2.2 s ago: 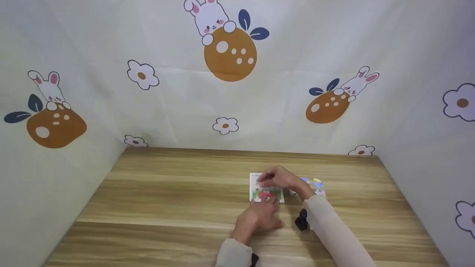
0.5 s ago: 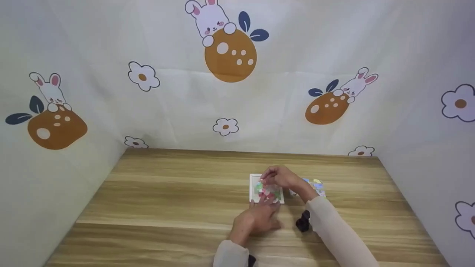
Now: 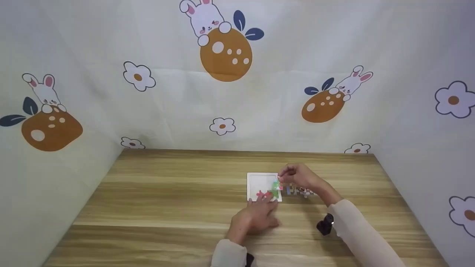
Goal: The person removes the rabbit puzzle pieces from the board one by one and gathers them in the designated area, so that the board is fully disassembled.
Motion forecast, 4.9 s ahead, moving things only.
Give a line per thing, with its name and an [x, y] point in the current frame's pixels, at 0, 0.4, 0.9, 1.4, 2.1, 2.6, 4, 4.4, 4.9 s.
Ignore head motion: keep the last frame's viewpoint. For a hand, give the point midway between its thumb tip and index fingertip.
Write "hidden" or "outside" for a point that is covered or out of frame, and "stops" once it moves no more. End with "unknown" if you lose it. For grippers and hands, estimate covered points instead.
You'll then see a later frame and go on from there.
green and pink corner puzzle piece: [278, 185] [290, 198] stops
red puzzle piece: [263, 195] [263, 195] [263, 195] [263, 195] [263, 195] [263, 195] [264, 194] [263, 192] [279, 183]
right hand: [277, 181] [288, 193] [291, 202] [288, 199] [281, 189] [270, 187] [264, 193] [265, 190] [281, 183]

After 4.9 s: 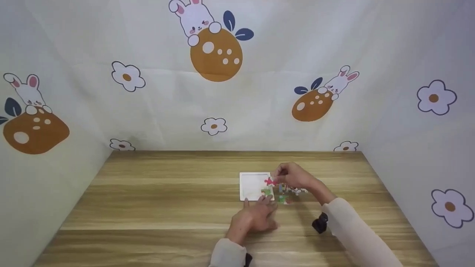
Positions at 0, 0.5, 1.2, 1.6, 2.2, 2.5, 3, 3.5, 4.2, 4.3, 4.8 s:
red puzzle piece: [271, 181] [292, 191] [294, 200] stops
green and orange corner puzzle piece: [266, 192] [266, 192] [266, 192] [266, 192] [266, 192] [266, 192] [266, 192] [266, 193] [266, 192] [266, 191] [286, 190]
right hand: [272, 181] [293, 190] [297, 200] [298, 201] [287, 191] [276, 188] [263, 191] [260, 194] [263, 190] [263, 189] [284, 187]

